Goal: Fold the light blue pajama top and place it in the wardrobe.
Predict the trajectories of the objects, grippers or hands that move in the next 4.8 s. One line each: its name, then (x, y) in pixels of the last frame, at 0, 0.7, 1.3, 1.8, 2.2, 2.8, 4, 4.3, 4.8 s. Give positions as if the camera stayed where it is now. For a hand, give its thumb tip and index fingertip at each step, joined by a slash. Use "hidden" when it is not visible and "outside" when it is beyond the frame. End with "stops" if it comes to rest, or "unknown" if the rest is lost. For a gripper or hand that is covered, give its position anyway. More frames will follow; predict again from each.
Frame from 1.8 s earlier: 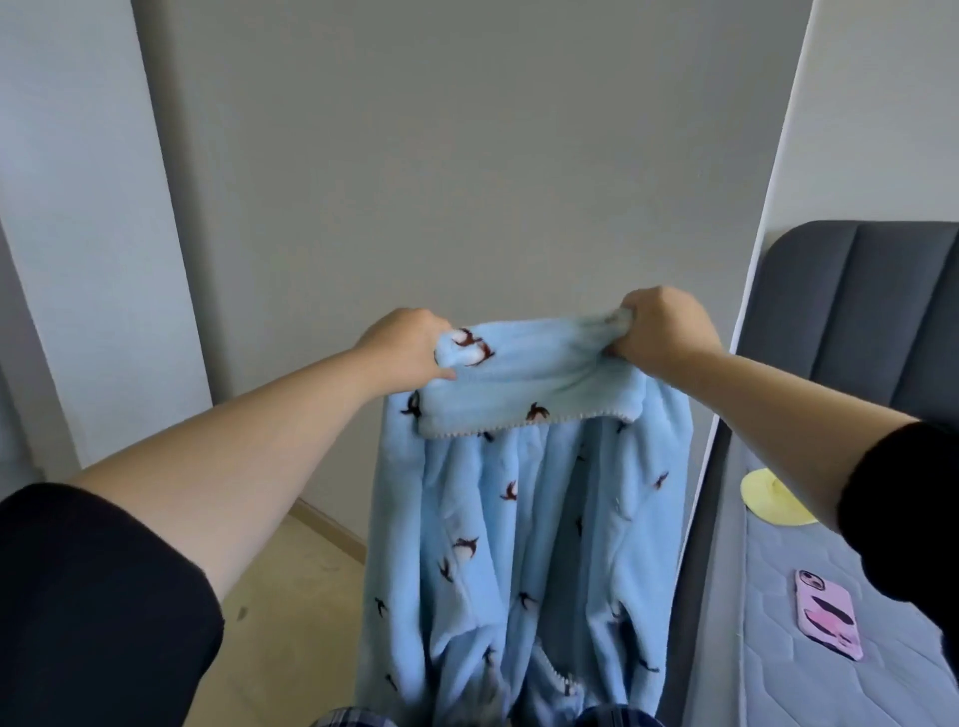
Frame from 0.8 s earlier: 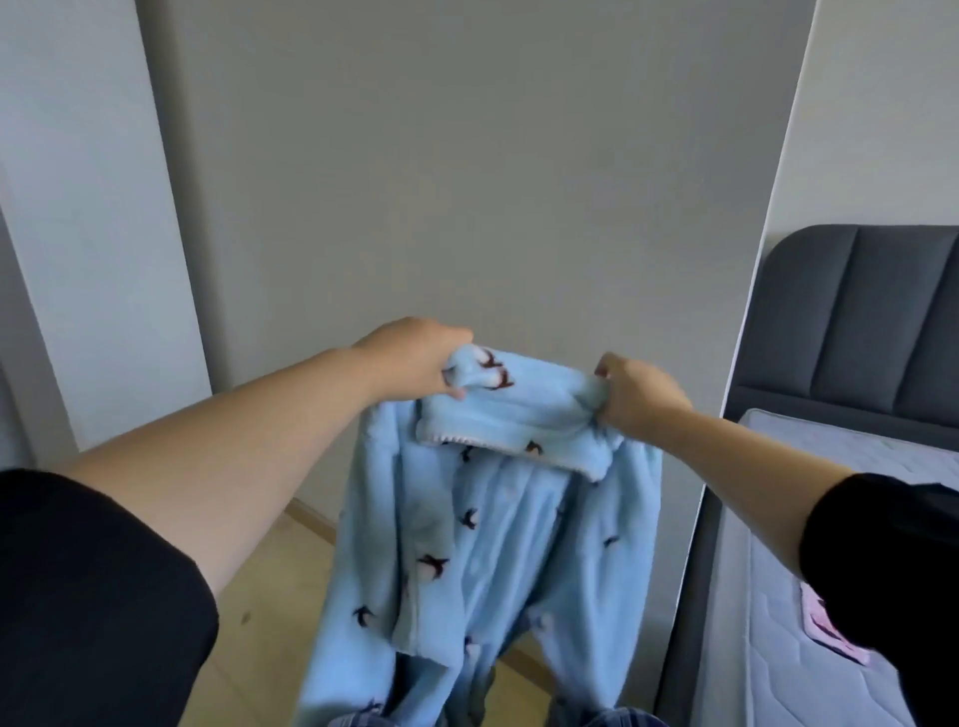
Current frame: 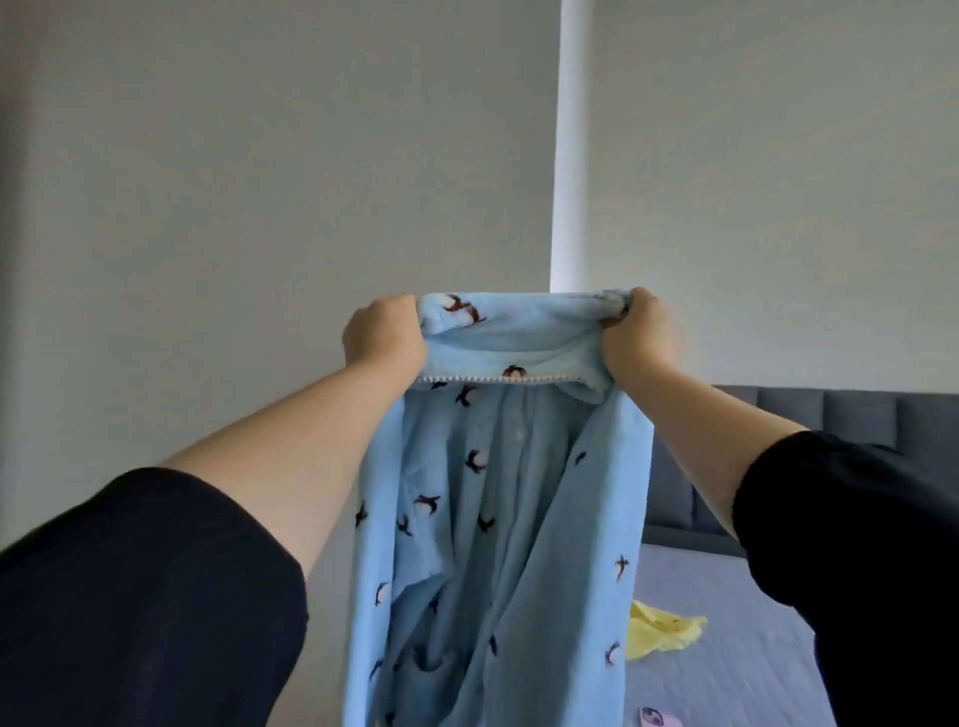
light blue fleece pajama top: (498, 532) (814, 605) outside outside outside outside outside outside outside
left hand: (395, 331)/(401, 319) (669, 334)/(657, 346) (644, 683)/(644, 692) outside/(654, 684) outside outside outside outside outside
right hand: (619, 315)/(609, 309) outside (825, 700)/(813, 698) outside/(760, 686) outside outside outside outside outside

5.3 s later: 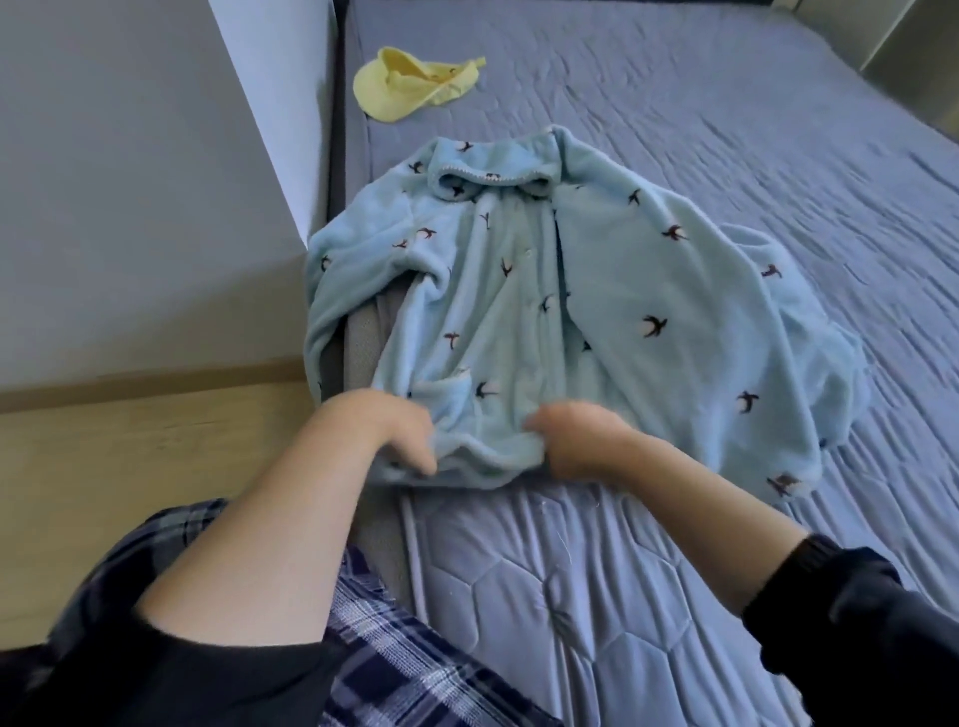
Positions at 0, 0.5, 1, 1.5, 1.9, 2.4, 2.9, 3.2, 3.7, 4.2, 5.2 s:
light blue fleece pajama top: (547, 307) (549, 330) (565, 310) (560, 315) (566, 324) (561, 327) (558, 326) (553, 327) (549, 326) (552, 330) (547, 314)
left hand: (427, 474)/(407, 463) (544, 439)/(550, 398) (609, 423)/(605, 392) (611, 424)/(611, 385) (614, 434)/(608, 395) (599, 462)/(608, 423) (512, 452)/(516, 405) (471, 407)/(478, 370) (464, 414)/(462, 365) (445, 390)/(433, 355) (306, 271)/(319, 269)
right hand: (544, 455)/(534, 443) (645, 405)/(661, 346) outside (712, 313)/(722, 321) (770, 337)/(767, 347) (832, 419)/(841, 386) (589, 404)/(584, 395) (553, 423)/(563, 436) (552, 453)/(572, 457) (559, 428)/(557, 398) (457, 336)/(490, 300)

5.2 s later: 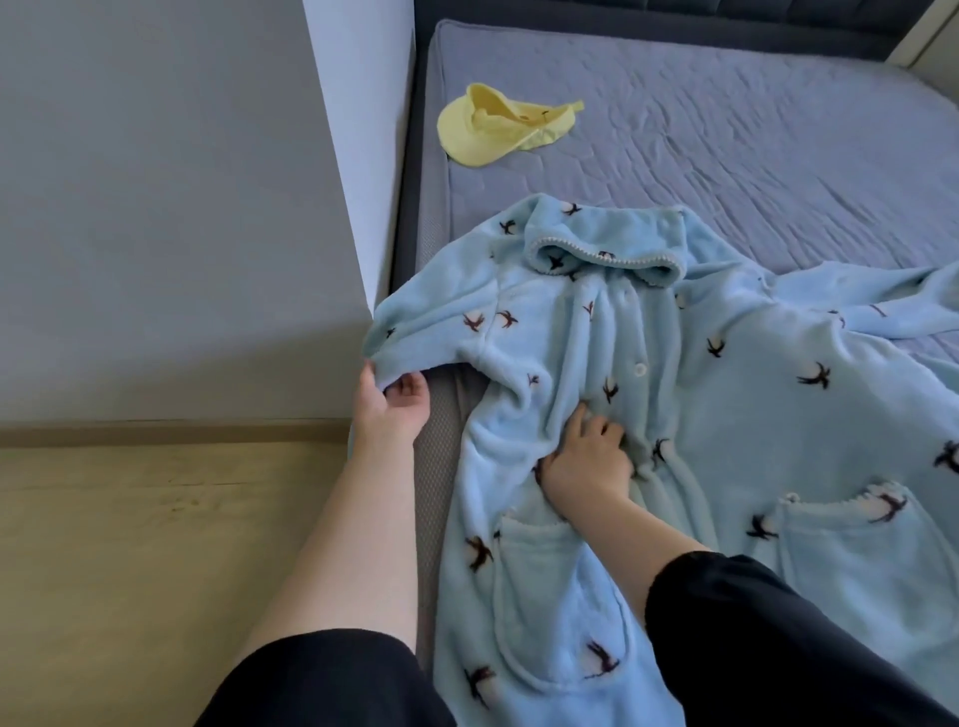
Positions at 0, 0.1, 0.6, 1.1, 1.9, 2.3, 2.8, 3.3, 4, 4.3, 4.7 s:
light blue fleece pajama top: (674, 442) (672, 441) (666, 483) (702, 488) (723, 497) (707, 506) (726, 515) (688, 489) (674, 463) (690, 460) (667, 463)
left hand: (373, 351)/(389, 352) (357, 344)/(360, 337) (581, 402)/(614, 364) (574, 451)/(581, 450) (647, 448)/(621, 416) (631, 425)/(664, 432) (650, 469)/(678, 479) (546, 433)/(558, 411) (462, 358)/(478, 351) (564, 373)/(571, 337) (602, 408)/(582, 361)
right hand: (543, 442)/(586, 398) (544, 441)/(586, 398) (726, 418)/(701, 419) (921, 360)/(848, 377) (954, 508)/outside outside/(928, 589) outside (719, 510)/(718, 477) (602, 407)/(627, 378) (619, 403)/(619, 375) (688, 398)/(690, 389)

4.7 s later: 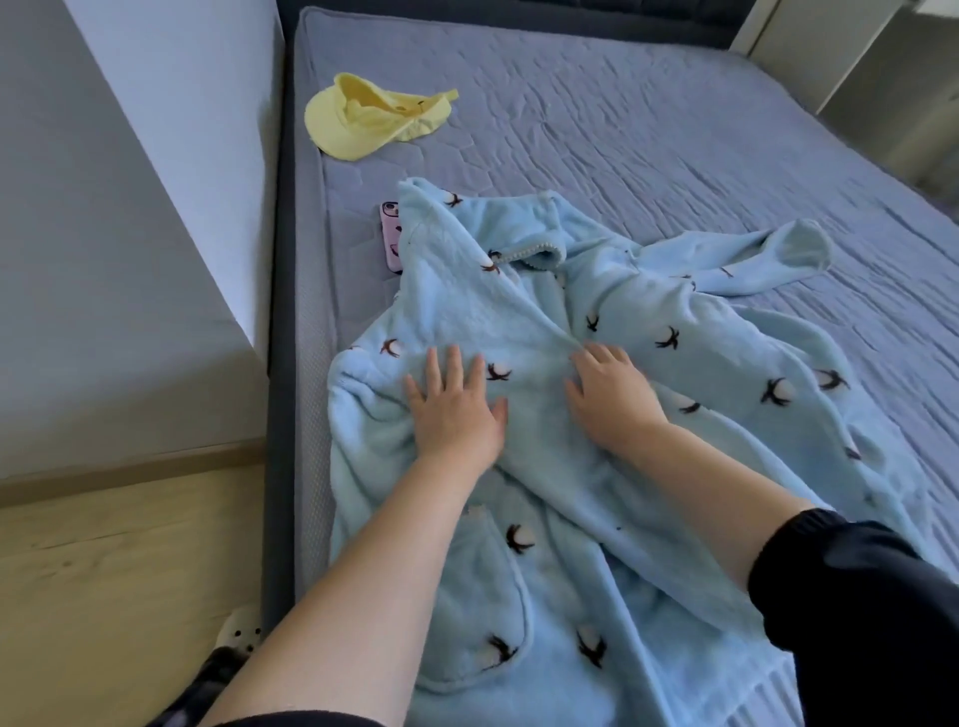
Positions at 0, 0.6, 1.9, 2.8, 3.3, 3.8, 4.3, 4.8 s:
light blue fleece pajama top: (562, 435) (564, 417) (565, 442) (554, 457) (559, 436) (567, 466) (578, 478) (583, 487)
left hand: (497, 391)/(474, 348) (668, 409)/(609, 366) (437, 400)/(447, 391) (497, 428)/(483, 429) (497, 451)/(497, 463) (484, 473)/(513, 486) (492, 510)/(483, 515) (487, 584)/(443, 583)
right hand: (573, 371)/(576, 361) (707, 281)/(698, 299) (604, 317)/(572, 338) (631, 372)/(625, 374) (686, 258)/(663, 286) (613, 349)/(582, 372) (618, 493)/(560, 486) (560, 597)/(528, 585)

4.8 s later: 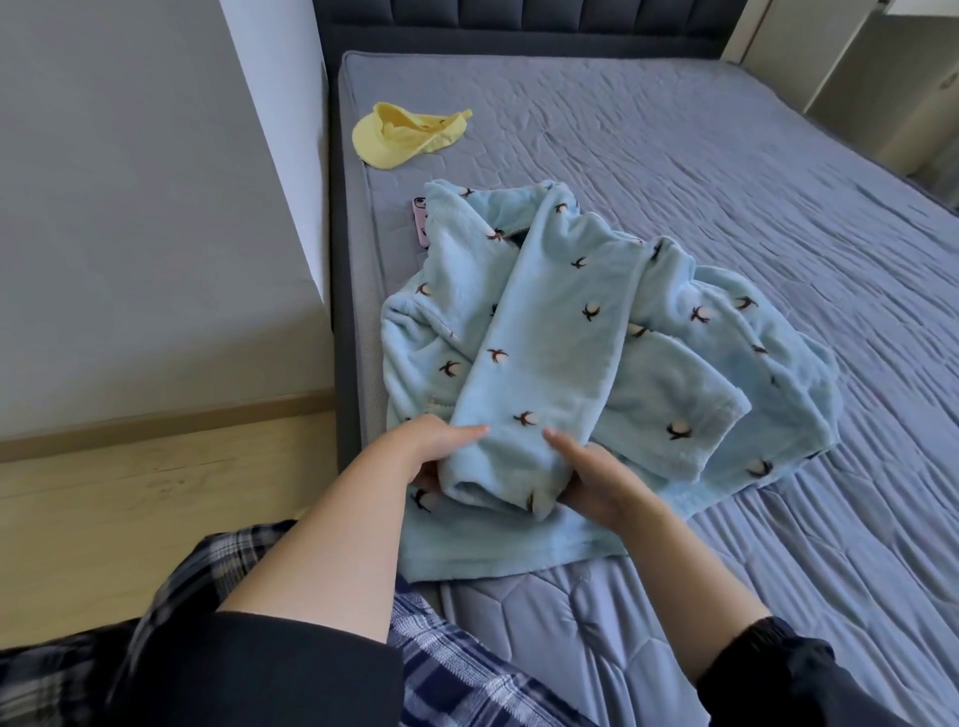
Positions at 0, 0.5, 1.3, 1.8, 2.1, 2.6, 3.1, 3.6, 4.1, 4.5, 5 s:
light blue fleece pajama top: (554, 367) (559, 367) (555, 373) (546, 378) (549, 369) (552, 368) (551, 366) (547, 370) (539, 361) (548, 372) (556, 397)
left hand: (489, 430)/(460, 446) (482, 459)/(452, 448) (508, 438)/(504, 388) (486, 369)/(475, 324) (506, 329)/(494, 299) (501, 324)/(483, 292) (501, 326)/(486, 296) (501, 331)/(486, 305) (499, 332)/(487, 306) (393, 273)/(441, 285) (491, 393)/(501, 395)
right hand: (537, 432)/(518, 438) (539, 479)/(554, 501) (561, 414)/(576, 401) (547, 346)/(561, 319) (545, 329)/(558, 328) (552, 222)/(579, 209) (522, 200)/(522, 170) (484, 223)/(490, 194) (494, 223)/(503, 210) (531, 255)/(520, 249) (580, 367)/(573, 382)

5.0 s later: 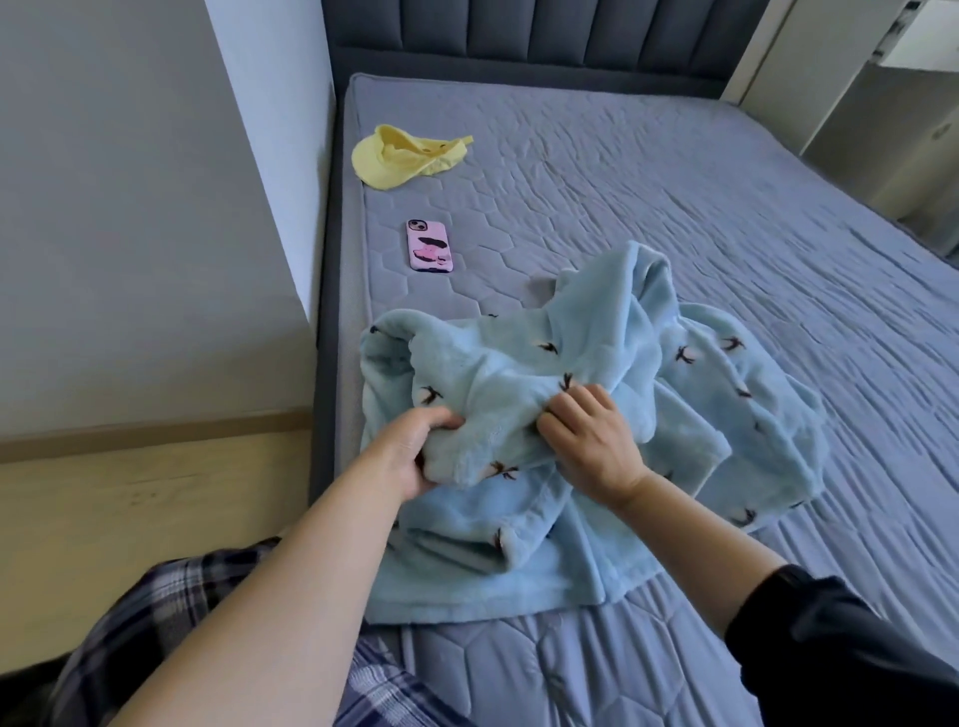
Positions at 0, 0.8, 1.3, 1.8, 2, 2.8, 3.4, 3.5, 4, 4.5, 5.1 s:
light blue fleece pajama top: (532, 435) (555, 453) (562, 456) (553, 452) (547, 460) (536, 453) (552, 453) (561, 460) (553, 454) (555, 453) (503, 425)
left hand: (467, 427)/(478, 429) (474, 473)/(478, 460) (498, 499)/(483, 497) (442, 401)/(432, 415) (421, 387)/(421, 396) (457, 422)/(441, 382) (444, 426)/(433, 388) (449, 427)/(439, 389) (385, 426)/(377, 434) (447, 426)/(417, 445) (346, 388)/(344, 408)
right hand: (558, 406)/(550, 421) (614, 394)/(622, 386) (714, 415)/(710, 441) (684, 330)/(675, 338) (660, 322)/(663, 336) (542, 360)/(555, 325) (495, 420)/(501, 373) (509, 432)/(519, 392) (506, 432)/(517, 393) (506, 433)/(515, 394) (424, 397)/(444, 359)

